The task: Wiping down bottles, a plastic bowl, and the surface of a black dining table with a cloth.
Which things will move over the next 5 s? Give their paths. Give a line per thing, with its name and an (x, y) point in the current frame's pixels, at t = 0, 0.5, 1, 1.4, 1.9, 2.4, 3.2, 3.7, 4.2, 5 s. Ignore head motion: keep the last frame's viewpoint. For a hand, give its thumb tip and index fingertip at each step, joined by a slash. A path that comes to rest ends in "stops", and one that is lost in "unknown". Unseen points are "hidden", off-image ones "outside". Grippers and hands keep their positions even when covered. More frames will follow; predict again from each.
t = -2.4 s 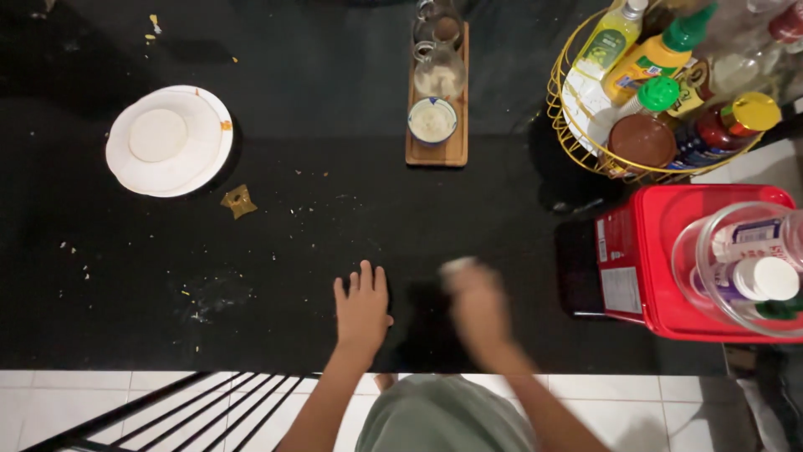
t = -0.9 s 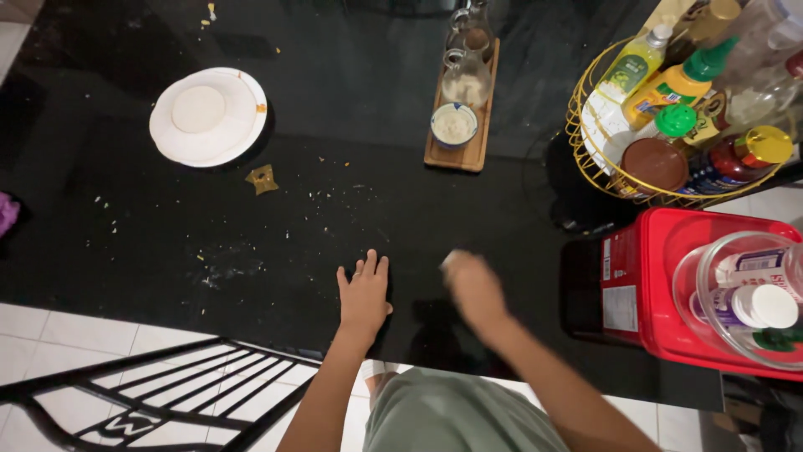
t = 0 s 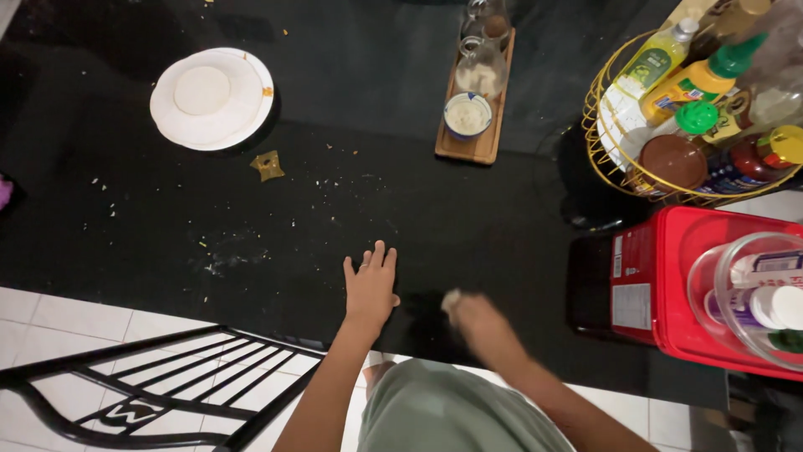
small crumpled white wipe: (450, 301) (506, 262) (493, 285) (368, 322) (526, 319) (507, 319) (353, 314) (589, 321) (539, 304) (504, 298)
left hand: (392, 301)/(391, 249) (392, 302)/(391, 250) (364, 274)/(370, 248) (336, 274)/(340, 250) (306, 278)/(309, 257) (323, 281)/(326, 258) (361, 287)/(366, 266) (320, 281)/(324, 261) (307, 273)/(309, 252) (282, 265)/(283, 246)
right hand: (457, 318)/(453, 315) (509, 276)/(508, 277) (501, 301)/(507, 287) (367, 339)/(371, 326) (520, 318)/(516, 321) (503, 337)/(498, 319) (355, 328)/(354, 319) (589, 329)/(590, 326) (533, 333)/(535, 320) (500, 324)/(504, 312)

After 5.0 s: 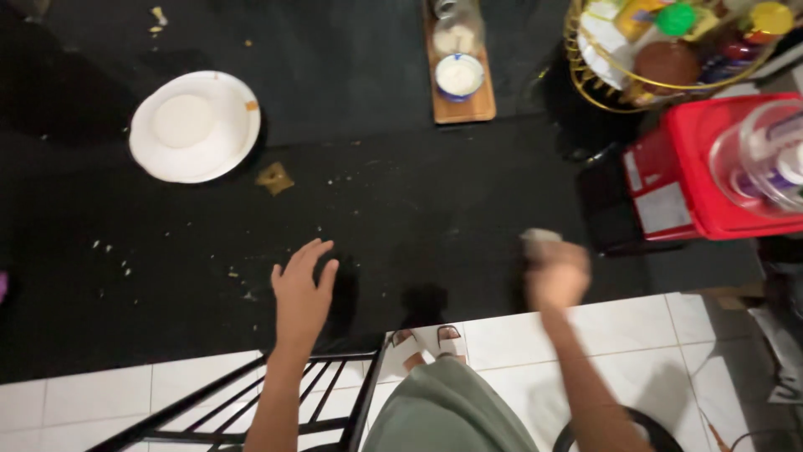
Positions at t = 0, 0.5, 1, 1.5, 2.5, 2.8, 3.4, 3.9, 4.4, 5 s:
small crumpled white wipe: (540, 240) (377, 244) (411, 232) (449, 215) (457, 221) (447, 208) (463, 233) (458, 239) (423, 207) (436, 214)
left hand: (333, 263)/(328, 245) (333, 262)/(328, 242) (360, 253)/(356, 234) (405, 268)/(400, 234) (423, 262)/(403, 215) (421, 261)/(403, 213) (419, 261)/(401, 214) (417, 254)/(398, 210) (421, 264)/(402, 219) (421, 260)/(403, 217)
right hand: (542, 265)/(543, 253) (387, 256)/(380, 255) (429, 250)/(413, 236) (466, 229)/(450, 218) (467, 234)/(457, 228) (468, 226)/(445, 210) (484, 249)/(462, 234) (476, 250)/(461, 243) (441, 217)/(424, 209) (451, 218)/(433, 212)

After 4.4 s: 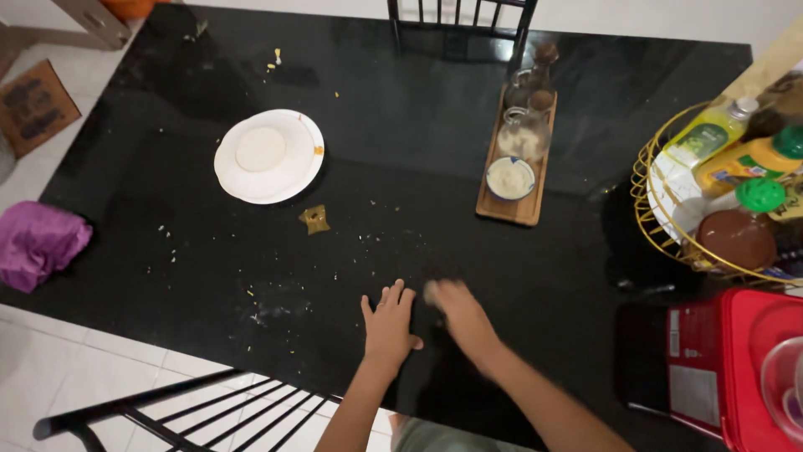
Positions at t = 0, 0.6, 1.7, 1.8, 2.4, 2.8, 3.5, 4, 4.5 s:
small crumpled white wipe: (432, 293) (443, 303) (423, 274) (417, 263) (429, 283) (422, 261) (429, 342) (637, 317) (594, 301)
left hand: (416, 345)/(411, 294) (417, 342)/(412, 293) (414, 345)/(406, 277) stops
right hand: (446, 309)/(432, 295) (457, 312)/(441, 299) (440, 293)/(423, 275) (431, 281)/(416, 266) (440, 294)/(429, 285) (430, 268)/(425, 266) (446, 349)/(435, 334) (620, 344)/(627, 311) (594, 315)/(593, 294)

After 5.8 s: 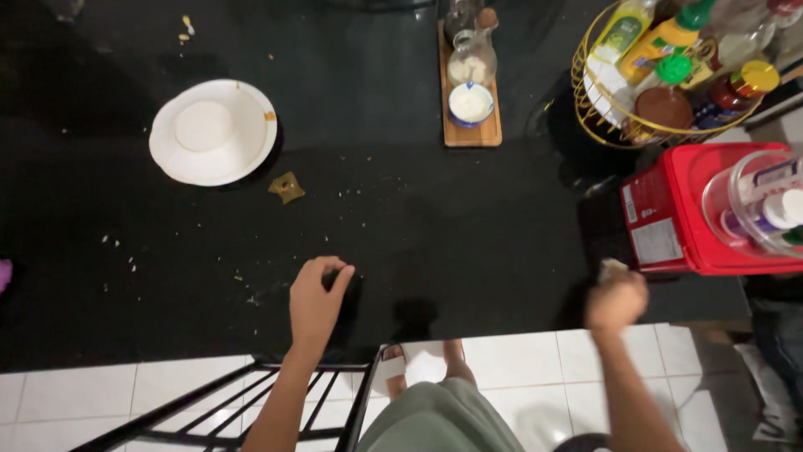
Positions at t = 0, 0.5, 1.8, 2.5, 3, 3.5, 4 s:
small crumpled white wipe: (611, 270) (488, 257) (352, 254) (451, 233) (528, 215) (515, 218) (390, 237)
left hand: (348, 269)/(340, 266) (328, 281)/(320, 275) (328, 254)/(324, 248) (331, 236)/(326, 232) (330, 243)/(327, 239) (262, 255)/(260, 249) (228, 264)/(224, 257)
right hand: (598, 272)/(598, 269) (496, 275)/(496, 269) (364, 261)/(358, 252) (456, 237)/(451, 230) (537, 220)/(527, 213) (513, 215)/(509, 215) (399, 247)/(397, 241)

